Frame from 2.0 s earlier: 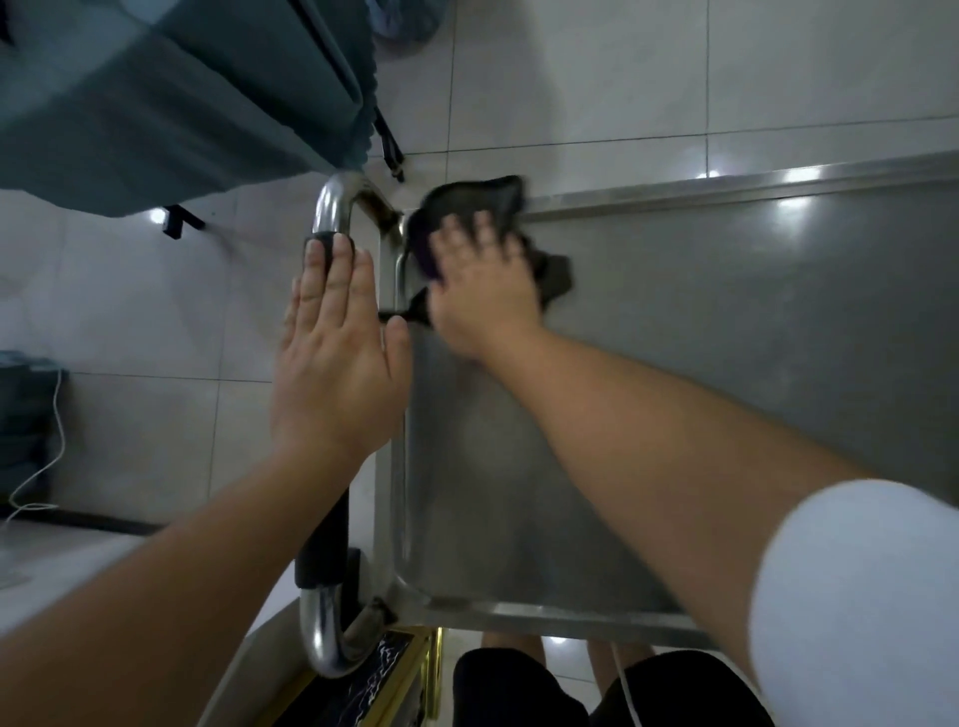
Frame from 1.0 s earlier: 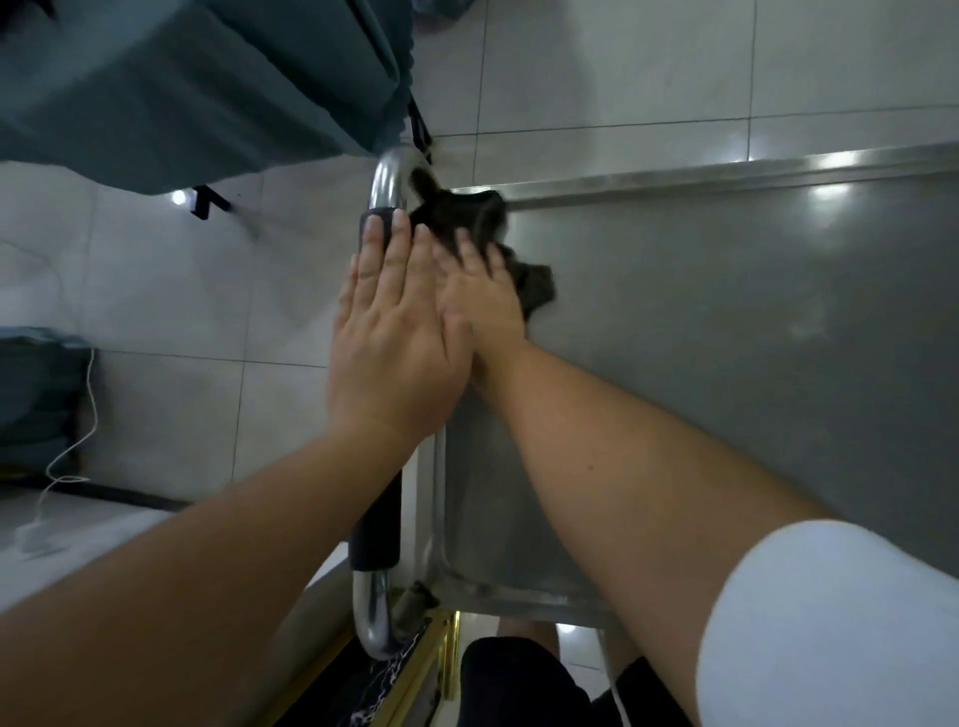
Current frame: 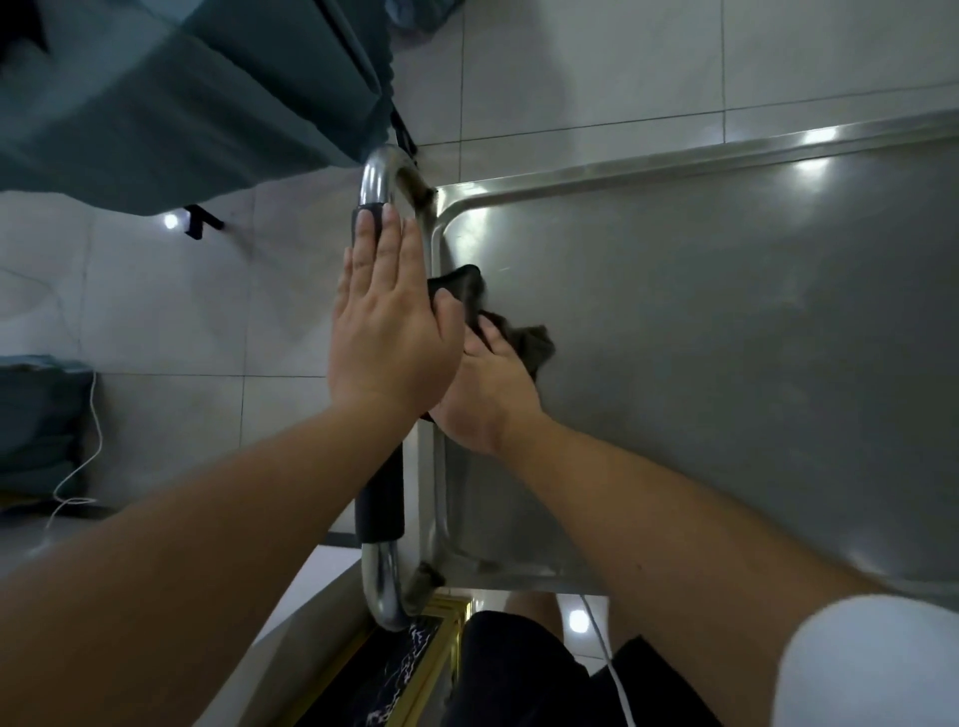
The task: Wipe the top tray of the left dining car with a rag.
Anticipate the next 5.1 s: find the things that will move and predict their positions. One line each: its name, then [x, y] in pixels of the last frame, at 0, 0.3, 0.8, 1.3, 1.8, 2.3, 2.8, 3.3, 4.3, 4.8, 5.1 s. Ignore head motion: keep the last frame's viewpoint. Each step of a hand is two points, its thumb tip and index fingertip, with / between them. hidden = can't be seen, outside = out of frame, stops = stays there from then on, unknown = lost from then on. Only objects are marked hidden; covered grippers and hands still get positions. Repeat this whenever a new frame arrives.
black cleaning rag: [479, 333] [713, 331] [542, 369] [785, 402] [457, 483] [849, 503] [603, 515] [926, 518] outside outside outside
left hand: [436, 282]/[398, 214] [438, 281]/[400, 210] [442, 279]/[399, 208] [440, 279]/[402, 207] [443, 278]/[400, 207] [450, 283]/[403, 210] [448, 283]/[404, 211] [483, 343]/[508, 272] [799, 356]/[754, 298] [787, 360]/[748, 299] [787, 362]/[749, 300]
right hand: [423, 385]/[415, 329] [677, 369]/[669, 316] [485, 396]/[508, 345] [742, 437]/[750, 384] [428, 540]/[425, 477] [789, 533]/[814, 475] [598, 583]/[571, 521] [866, 559]/[894, 484] outside [956, 455]/outside [953, 432]/[932, 368]

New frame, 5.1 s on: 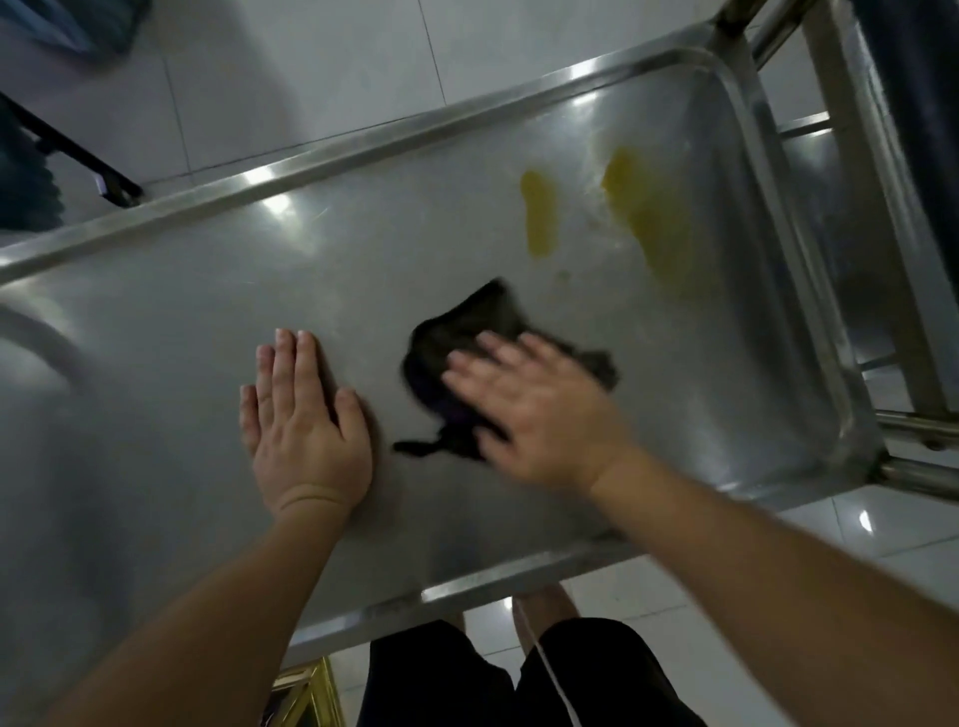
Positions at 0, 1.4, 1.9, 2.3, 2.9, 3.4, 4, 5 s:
black cleaning rag: [487, 364] [282, 240] [668, 81] [778, 455] [658, 116] [667, 398] [552, 284] [432, 309]
right hand: [482, 424]/[460, 366] [278, 306]/[236, 263] [635, 111]/[654, 53] [750, 502]/[759, 433] [612, 125]/[623, 64] [620, 424]/[623, 360] [518, 315]/[529, 256] [399, 355]/[406, 291]

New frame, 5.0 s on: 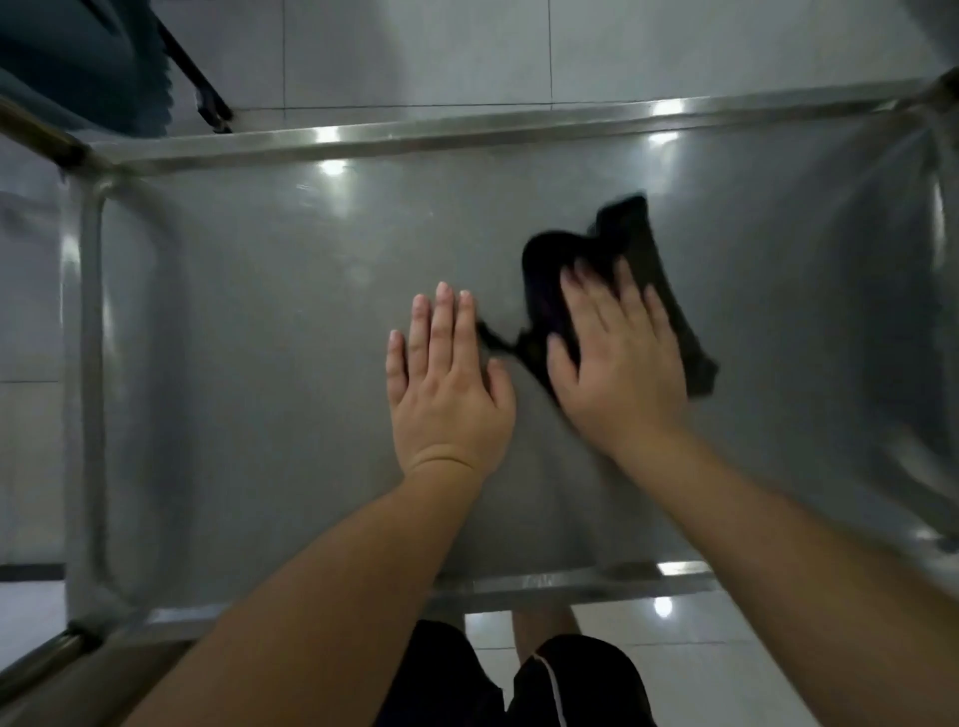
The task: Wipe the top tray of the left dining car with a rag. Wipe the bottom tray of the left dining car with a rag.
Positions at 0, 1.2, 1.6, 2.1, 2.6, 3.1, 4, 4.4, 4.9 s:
black cleaning rag: [602, 300] [456, 402] [456, 536] [488, 611] outside outside outside outside [300, 570]
left hand: [488, 359]/[453, 293] [361, 414]/[338, 345] [362, 414]/[338, 343] [310, 544]/[311, 487] outside/[370, 701] outside outside outside [227, 568]/[191, 541]
right hand: [558, 338]/[576, 276] [402, 447]/[429, 375] [405, 566]/[429, 518] [418, 575]/[460, 577] outside outside outside outside [286, 546]/[308, 559]

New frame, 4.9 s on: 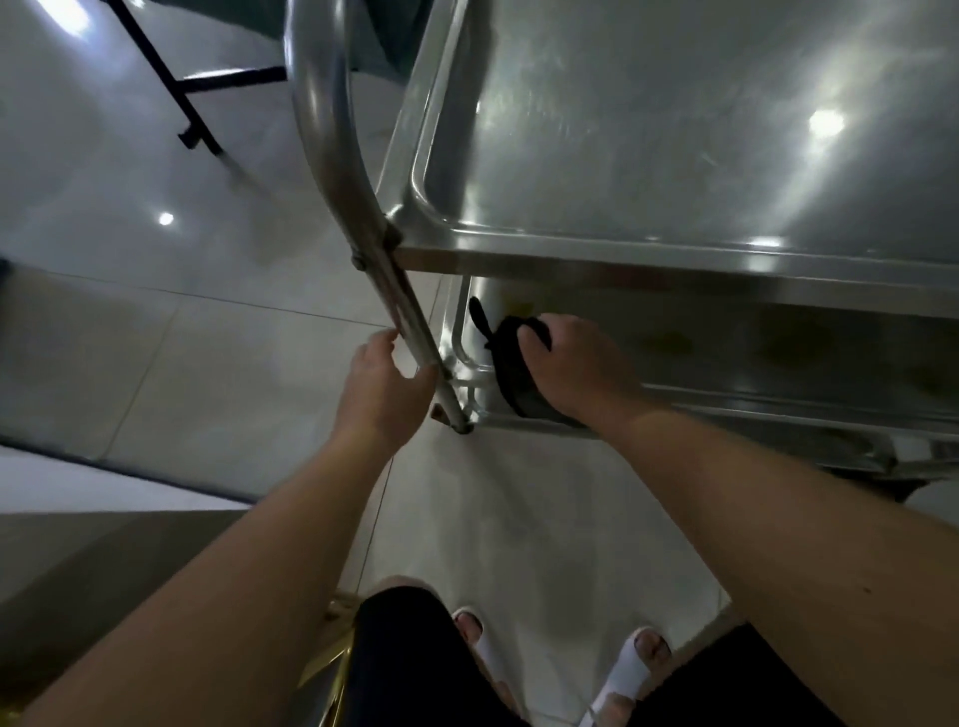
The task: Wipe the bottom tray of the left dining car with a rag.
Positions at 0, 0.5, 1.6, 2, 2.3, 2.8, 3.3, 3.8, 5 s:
black cleaning rag: [527, 367] [478, 339] [491, 318] [724, 307] [511, 269] [498, 329] [488, 337] [660, 375] [731, 377]
left hand: [435, 358]/[395, 333] [436, 311]/[432, 332] [430, 317]/[419, 336] [430, 318]/[415, 334] [430, 318]/[415, 337] [429, 318]/[417, 338] [431, 314]/[421, 337] [429, 320]/[427, 330] [681, 355]/[670, 331]
right hand: [527, 325]/[541, 356] [444, 345]/[438, 345] [461, 325]/[458, 298] [694, 297]/[716, 293] [477, 280]/[481, 267] [483, 338]/[466, 318] [456, 352]/[433, 333] [638, 391]/[628, 363] [704, 391]/[690, 360]

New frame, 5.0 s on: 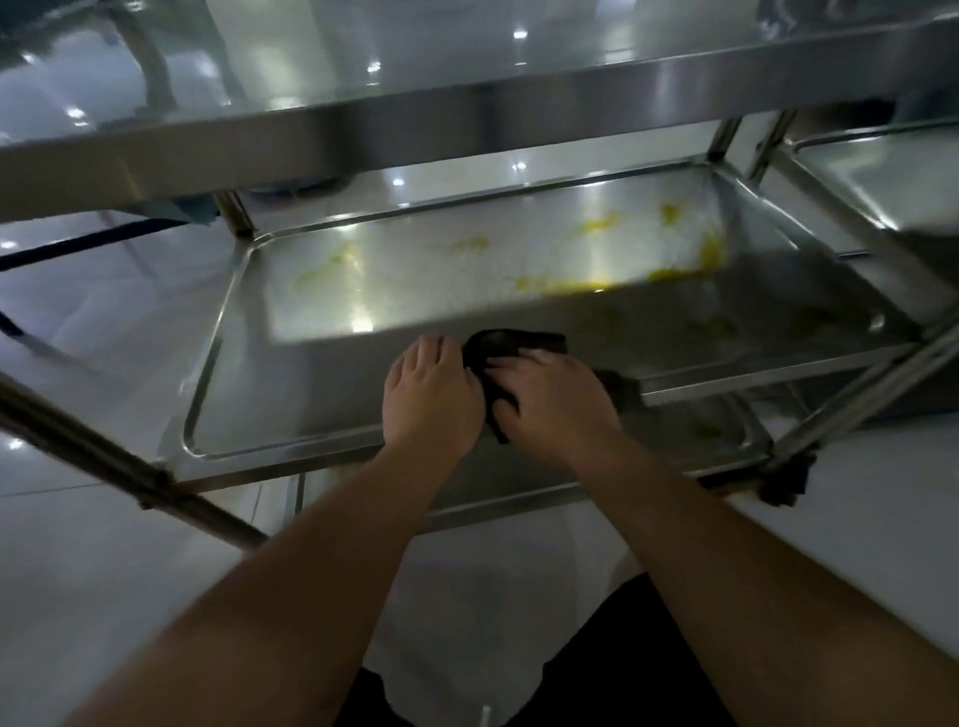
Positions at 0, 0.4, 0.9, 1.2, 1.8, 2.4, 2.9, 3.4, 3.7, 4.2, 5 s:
black cleaning rag: [527, 375] [783, 315] [525, 347] [630, 302] [483, 326] [774, 258] [784, 247] [697, 336] [817, 306] [568, 385] [508, 385]
left hand: [467, 367]/[456, 348] [483, 373]/[455, 340] [476, 371]/[450, 336] [475, 375]/[445, 339] [480, 372]/[449, 338] [479, 376]/[444, 335] [481, 373]/[446, 333] [481, 375]/[449, 337] [484, 373]/[451, 338] [482, 373]/[447, 338] [444, 383]/[443, 357]
right hand: [498, 397]/[486, 374] [776, 317]/[768, 298] [500, 354]/[478, 338] [598, 302]/[588, 284] [458, 333]/[434, 325] [743, 255]/[744, 243] [758, 245]/[757, 228] [669, 349]/[655, 330] [794, 300]/[795, 285] [540, 408]/[543, 387] [470, 393]/[493, 399]

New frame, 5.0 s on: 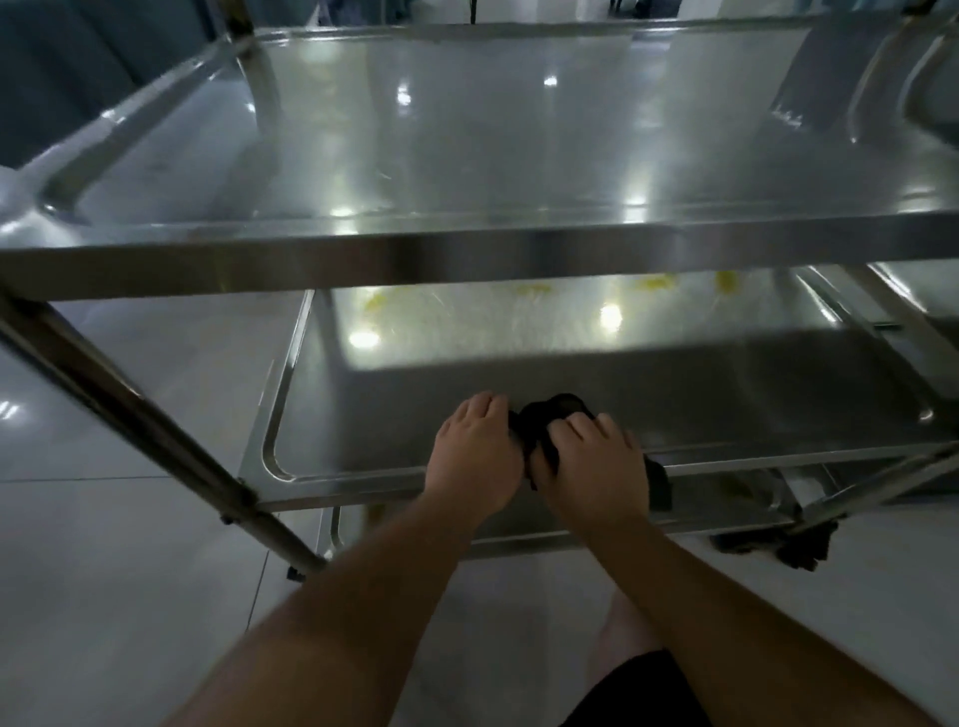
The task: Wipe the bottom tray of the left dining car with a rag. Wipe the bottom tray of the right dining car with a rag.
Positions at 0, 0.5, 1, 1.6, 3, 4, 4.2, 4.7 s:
black cleaning rag: [577, 442] [522, 546] hidden hidden outside outside outside outside
left hand: [514, 433]/[510, 404] [368, 607]/[351, 575] unknown
right hand: [540, 446]/[559, 453] [490, 519]/[527, 554] unknown

